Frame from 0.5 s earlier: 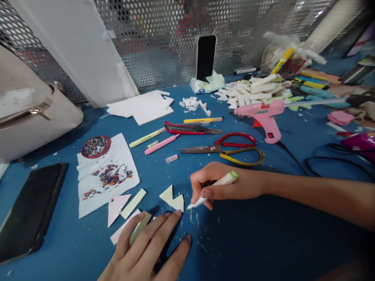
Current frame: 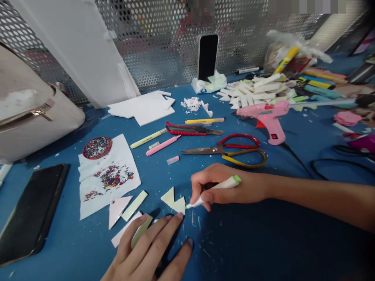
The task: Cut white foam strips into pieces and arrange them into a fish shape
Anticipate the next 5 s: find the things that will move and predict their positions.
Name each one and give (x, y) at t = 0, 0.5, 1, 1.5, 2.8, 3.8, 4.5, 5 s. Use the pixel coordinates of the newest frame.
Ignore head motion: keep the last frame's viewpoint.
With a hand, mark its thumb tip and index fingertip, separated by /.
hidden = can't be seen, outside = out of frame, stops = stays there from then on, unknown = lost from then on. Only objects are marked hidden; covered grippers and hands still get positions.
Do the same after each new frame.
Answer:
white marker with green end: (216, 191) (215, 189) (212, 186) (215, 188) (216, 187) (222, 190) (204, 195) (202, 196)
left hand: (181, 266)/(189, 245) (185, 272)/(190, 243) (184, 271)/(189, 244) (184, 270)/(190, 244) (184, 272)/(189, 244) (171, 198)/(178, 168) (169, 201)/(181, 170) (171, 200)/(179, 165)
right hand: (201, 206)/(195, 206) (199, 197)/(193, 203) (197, 191)/(194, 200) (198, 189)/(197, 201) (198, 186)/(199, 200) (211, 194)/(190, 193) (175, 193)/(189, 207) (173, 197)/(192, 203)

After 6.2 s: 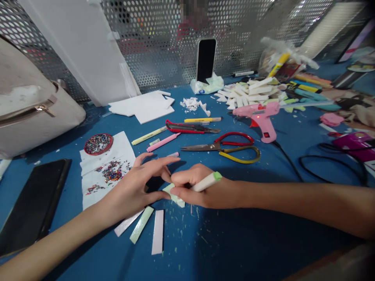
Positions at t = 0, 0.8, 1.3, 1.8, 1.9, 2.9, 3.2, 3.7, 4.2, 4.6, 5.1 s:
white marker with green end: (202, 186) (202, 180) (202, 181) (201, 180) (202, 179) (201, 175) (201, 174) (200, 171) (203, 172) (201, 182) (202, 182)
right hand: (173, 193)/(193, 196) (173, 187)/(195, 191) (172, 186)/(195, 191) (173, 183)/(196, 190) (173, 182)/(196, 188) (175, 175)/(195, 184) (175, 175)/(196, 183) (174, 173)/(194, 181) (174, 177)/(192, 183) (174, 193)/(191, 192) (173, 196)/(191, 195)

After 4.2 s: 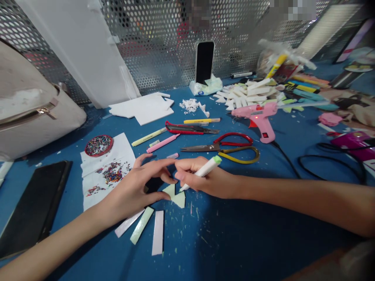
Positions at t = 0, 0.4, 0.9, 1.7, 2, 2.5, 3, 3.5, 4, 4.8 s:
white marker with green end: (202, 173) (201, 182) (201, 182) (213, 161) (213, 162) (207, 171) (215, 155) (211, 161) (210, 167) (219, 155)
clear green marker cap: (154, 144) (154, 144) (154, 144) (154, 144) (154, 144) (154, 144) (157, 149) (160, 153) (167, 156) (188, 152)
light green foam triangle: (180, 201) (180, 201) (180, 201) (175, 183) (174, 190) stops
light green foam triangle: (171, 190) (170, 190) (170, 190) (163, 179) (168, 179) stops
left hand: (170, 194)/(176, 162) (171, 191)/(177, 162) (170, 190)/(177, 163) (162, 181)/(173, 154) (154, 174)/(171, 153) (137, 206)/(148, 186) (179, 159)/(176, 153) (166, 157)/(164, 154) (168, 160)/(165, 154) (156, 143)/(153, 139)
right hand: (173, 178)/(192, 184) (173, 193)/(191, 193) (173, 197)/(190, 196) (189, 152)/(193, 173) (188, 155)/(193, 175) (179, 172)/(188, 174) (193, 146)/(190, 150) (197, 155)/(186, 159) (195, 161)/(187, 164) (205, 146)/(196, 152)

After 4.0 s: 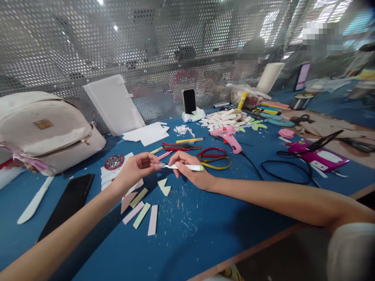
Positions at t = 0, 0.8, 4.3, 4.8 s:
white marker with green end: (185, 167) (192, 161) (191, 171) (187, 168)
pink highlighter: (165, 155) (165, 155) (165, 155) (155, 162)
clear green marker cap: (162, 165) (173, 160) hidden hidden
left hand: (161, 166)/(160, 164) (155, 158)/(153, 156) unknown
right hand: (175, 163)/(171, 166) (181, 154)/(177, 159) (183, 164)/(179, 166) (161, 155)/(163, 156)

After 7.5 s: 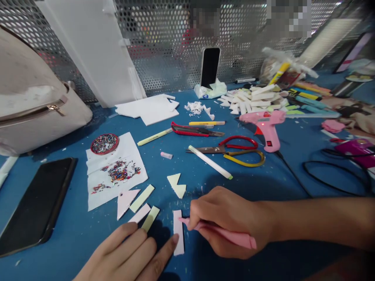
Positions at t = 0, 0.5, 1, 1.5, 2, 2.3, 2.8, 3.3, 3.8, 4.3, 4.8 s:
pink highlighter: (220, 233) (223, 235) (224, 236) (229, 246) (229, 254) (227, 245) (224, 237) (225, 242) (227, 246) (227, 229) (224, 224)
right hand: (205, 229)/(195, 230) (208, 238)/(205, 237) (210, 237)/(212, 241) (213, 241)/(213, 245) (211, 243)/(212, 250) (210, 239)/(205, 244) (209, 234)/(202, 239) (209, 238)/(203, 242) (210, 239)/(204, 244) (207, 250)/(190, 220) (197, 225)/(190, 216)

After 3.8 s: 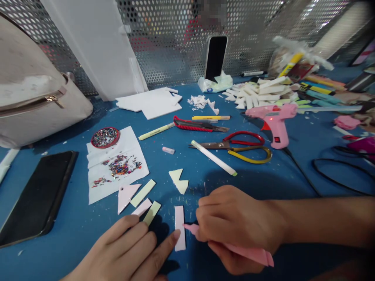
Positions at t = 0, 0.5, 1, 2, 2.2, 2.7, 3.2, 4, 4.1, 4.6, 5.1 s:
pink highlighter: (231, 244) (232, 227) (228, 221) (210, 204) (209, 206) (211, 205) (206, 208) (209, 203) (209, 201) (209, 199) (208, 196)
left hand: (167, 268)/(178, 234) (165, 270)/(177, 234) (166, 265)/(177, 239) outside/(185, 242) outside/(184, 242) stops
right hand: (212, 236)/(207, 241) (210, 248)/(193, 217) (199, 222)/(193, 212) (179, 203)/(198, 204) (178, 205)/(196, 208) (178, 204)/(198, 209) (180, 207)/(201, 211) (177, 205)/(201, 209) (177, 204)/(199, 208) (175, 199)/(197, 204) (176, 196)/(197, 200)

